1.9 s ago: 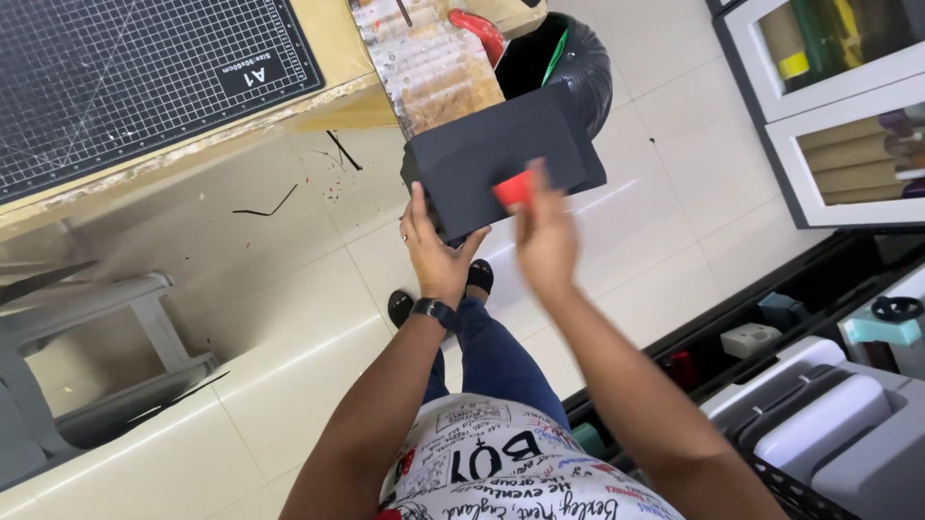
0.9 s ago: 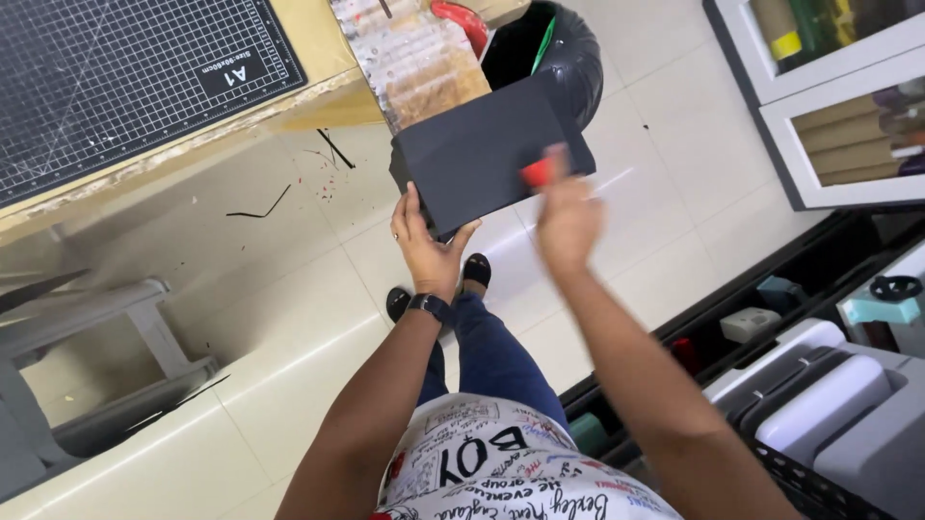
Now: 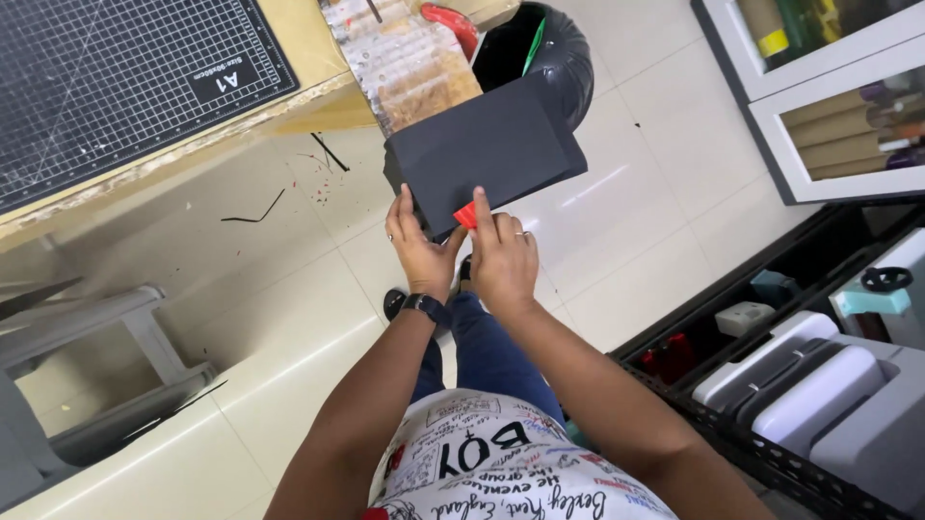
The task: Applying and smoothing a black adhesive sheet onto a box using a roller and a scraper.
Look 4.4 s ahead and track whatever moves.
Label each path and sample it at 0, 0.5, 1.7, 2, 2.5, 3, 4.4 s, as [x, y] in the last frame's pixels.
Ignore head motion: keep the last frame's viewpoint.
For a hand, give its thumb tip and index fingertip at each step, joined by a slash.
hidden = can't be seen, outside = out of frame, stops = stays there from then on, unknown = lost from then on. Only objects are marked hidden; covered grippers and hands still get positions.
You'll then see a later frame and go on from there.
red plastic scraper: [467, 215] [565, 161] [405, 168] [424, 215] [392, 164] [410, 161] [560, 154]
right hand: [473, 231]/[479, 193] [572, 178]/[587, 141] [422, 169]/[397, 153] [445, 214]/[417, 204] [411, 165]/[384, 149] [421, 171]/[409, 134] [566, 171]/[581, 138]

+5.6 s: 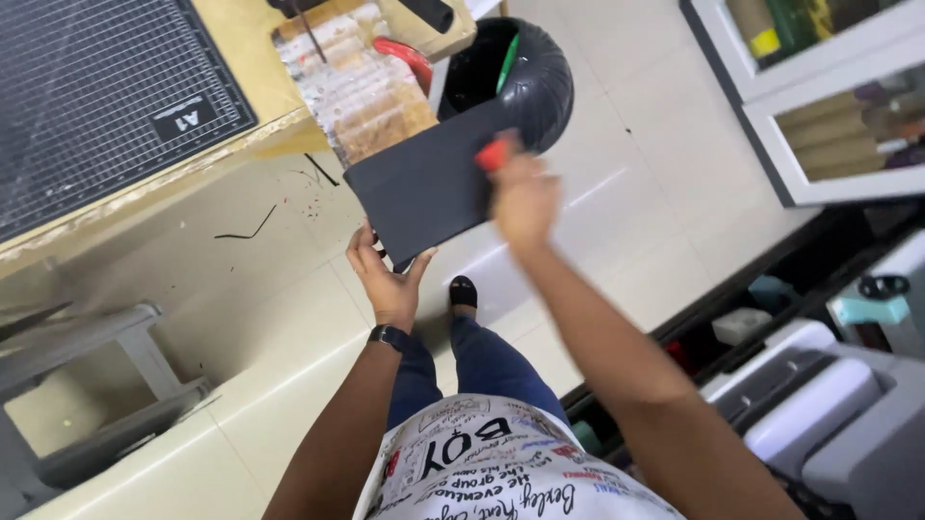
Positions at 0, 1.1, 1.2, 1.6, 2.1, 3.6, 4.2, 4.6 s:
red plastic scraper: [493, 155] [507, 200] [493, 221] [488, 217] [459, 155] [419, 186] [387, 206] [385, 211]
box covered in black sheet: [434, 182] [416, 217] [416, 220] [410, 217] [418, 212] [451, 215] stops
left hand: [430, 251]/[364, 221] [485, 181]/[487, 180] [482, 169]/[481, 172] [488, 158]/[477, 164] [446, 149]/[449, 114] [435, 225]/[355, 212] [444, 227]/[364, 207] [440, 227]/[363, 206]
right hand: [509, 173]/[517, 142] [519, 206]/[501, 188] [511, 216]/[491, 213] [510, 210]/[490, 208] [470, 160]/[460, 150] [430, 189]/[420, 180] [400, 210]/[386, 198] [399, 223]/[385, 202]

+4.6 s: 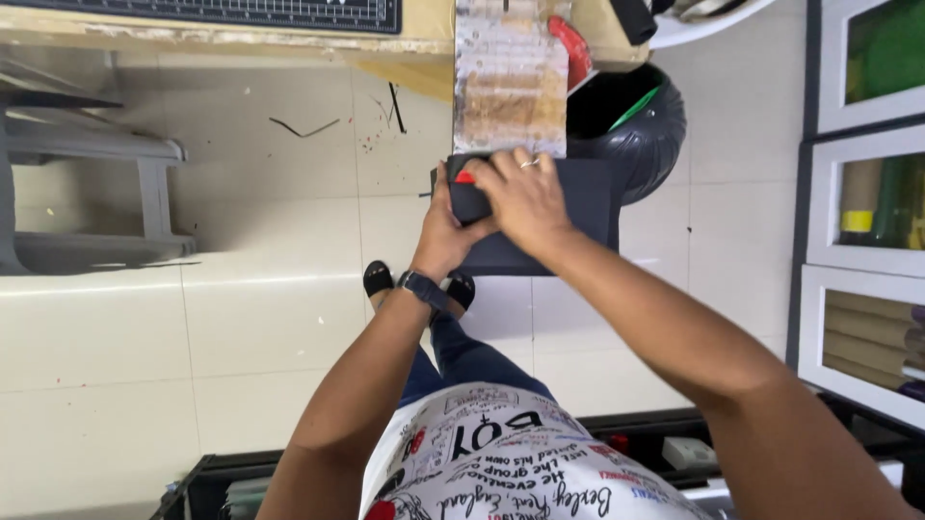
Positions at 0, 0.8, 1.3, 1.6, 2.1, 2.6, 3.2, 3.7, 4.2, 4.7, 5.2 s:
red plastic scraper: [465, 176] [473, 174] [522, 170] [484, 184] [512, 171] [559, 194] [588, 237] [493, 209] [516, 188] [599, 228] [640, 236]
box covered in black sheet: [529, 215] [530, 215] [530, 208] [536, 206] [531, 206] [531, 206] [527, 203] [533, 203] [523, 204] [525, 202] [535, 196]
left hand: [509, 220]/[443, 160] [505, 216]/[441, 160] [510, 213]/[444, 159] [447, 173]/[443, 165] [429, 170]/[445, 156] [430, 173]/[443, 157] [464, 181]/[441, 157] [461, 171]/[450, 154] [437, 160]/[468, 157] [466, 170]/[448, 151] [478, 168]/[443, 151]
right hand: [471, 195]/[470, 168] [477, 193]/[486, 172] [524, 184]/[531, 146] [484, 203]/[505, 160] [512, 191]/[530, 161] [555, 211]/[590, 185] [583, 252]/[613, 227] [497, 224]/[510, 215] [517, 206]/[534, 176] [595, 241]/[621, 217] [627, 238]/[661, 225]

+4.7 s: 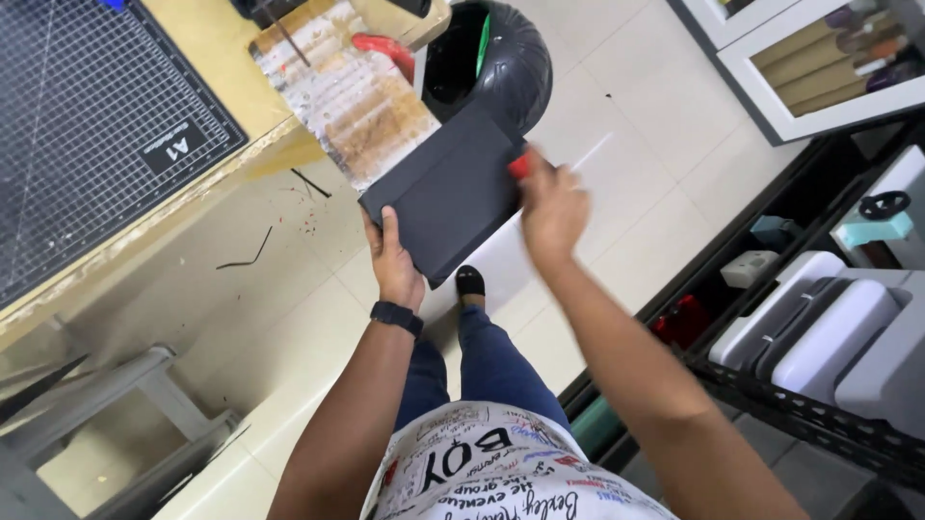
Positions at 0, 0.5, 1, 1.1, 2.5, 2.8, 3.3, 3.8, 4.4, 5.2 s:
red plastic scraper: [520, 168] [557, 147] [501, 208] [504, 188] [401, 167] [381, 180] [445, 124] [427, 165] [482, 124] [487, 126]
box covered in black sheet: [449, 192] [453, 182] [414, 208] [416, 207] [418, 204] [421, 202] [420, 205] [444, 172] [449, 176] [440, 180]
left hand: [385, 205]/[362, 200] [391, 198]/[359, 203] [453, 217]/[460, 184] [469, 217]/[463, 180] [475, 235]/[459, 189] [475, 235]/[459, 195] [444, 238]/[394, 193] [416, 219]/[366, 214] [387, 216]/[372, 208] [351, 212]/[361, 219]
right hand: [526, 180]/[529, 146] [549, 157]/[568, 127] [500, 221]/[493, 184] [505, 198]/[492, 163] [411, 165]/[385, 159] [393, 182]/[367, 174] [449, 135]/[437, 92] [436, 178]/[430, 134] [485, 140]/[490, 98] [489, 143]/[497, 102]

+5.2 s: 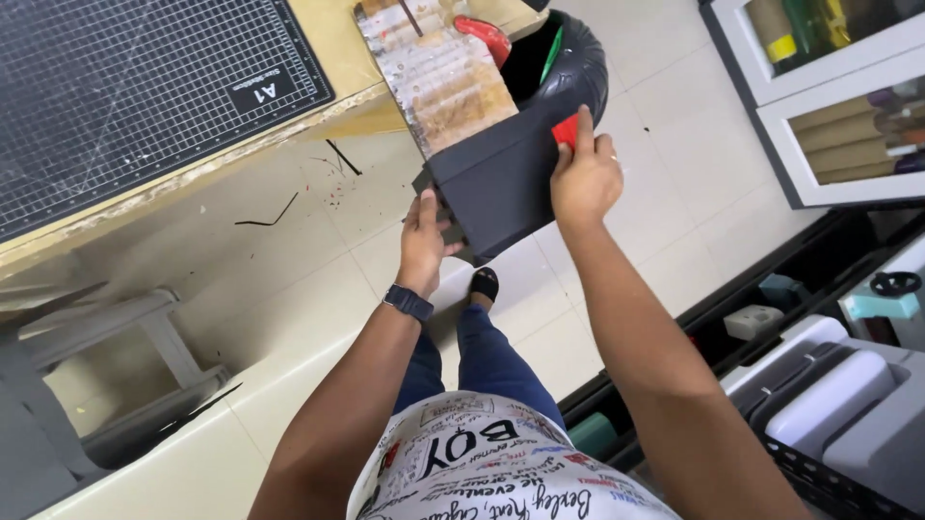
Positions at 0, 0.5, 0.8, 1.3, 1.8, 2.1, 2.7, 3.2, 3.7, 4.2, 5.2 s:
red plastic scraper: [567, 131] [471, 173] [498, 197] [454, 173] [510, 205] [456, 233] [544, 139] [454, 176] [511, 150] [446, 171] [601, 171]
left hand: [429, 187]/[426, 196] [427, 191]/[436, 192] [424, 191]/[434, 192] [421, 182]/[426, 189] [465, 189]/[435, 184] [461, 183]/[431, 185] [423, 176]/[428, 185] [427, 181]/[433, 188] [420, 185]/[430, 190] [422, 182]/[432, 187] [460, 198]/[416, 172]
right hand: [564, 147]/[583, 109] [475, 188]/[481, 149] [505, 212]/[498, 185] [460, 183]/[449, 151] [519, 218]/[522, 183] [469, 248]/[460, 218] [547, 155]/[565, 118] [458, 195]/[461, 156] [515, 167]/[528, 125] [459, 175]/[440, 156] [590, 177]/[598, 160]

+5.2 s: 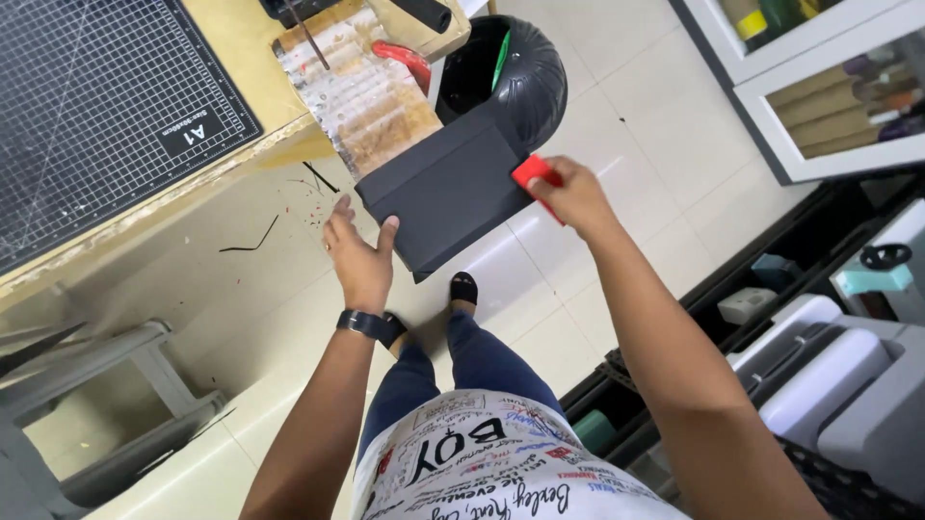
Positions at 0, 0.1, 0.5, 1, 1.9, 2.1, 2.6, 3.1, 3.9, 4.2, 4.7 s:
red plastic scraper: [536, 178] [517, 186] [497, 196] [453, 222] [437, 239] [490, 225] [458, 229] [505, 218] [459, 145] [479, 188] [521, 171]
box covered in black sheet: [445, 189] [439, 194] [409, 200] [411, 203] stops
left hand: [391, 219]/[345, 198] [412, 232]/[385, 191] [448, 243]/[433, 206] [438, 248]/[423, 203] [441, 252]/[420, 205] [438, 253]/[420, 203] [459, 243]/[441, 193] [456, 242]/[441, 193] [456, 241]/[441, 194] [456, 241]/[441, 194] [475, 189]/[482, 174]
right hand: [524, 186]/[534, 167] [509, 200]/[515, 180] [492, 209]/[490, 179] [466, 217]/[442, 220] [448, 229]/[428, 239] [502, 219]/[482, 228] [469, 221]/[451, 229] [517, 207]/[500, 214] [469, 152]/[462, 133] [488, 193]/[479, 175] [519, 180]/[522, 153]

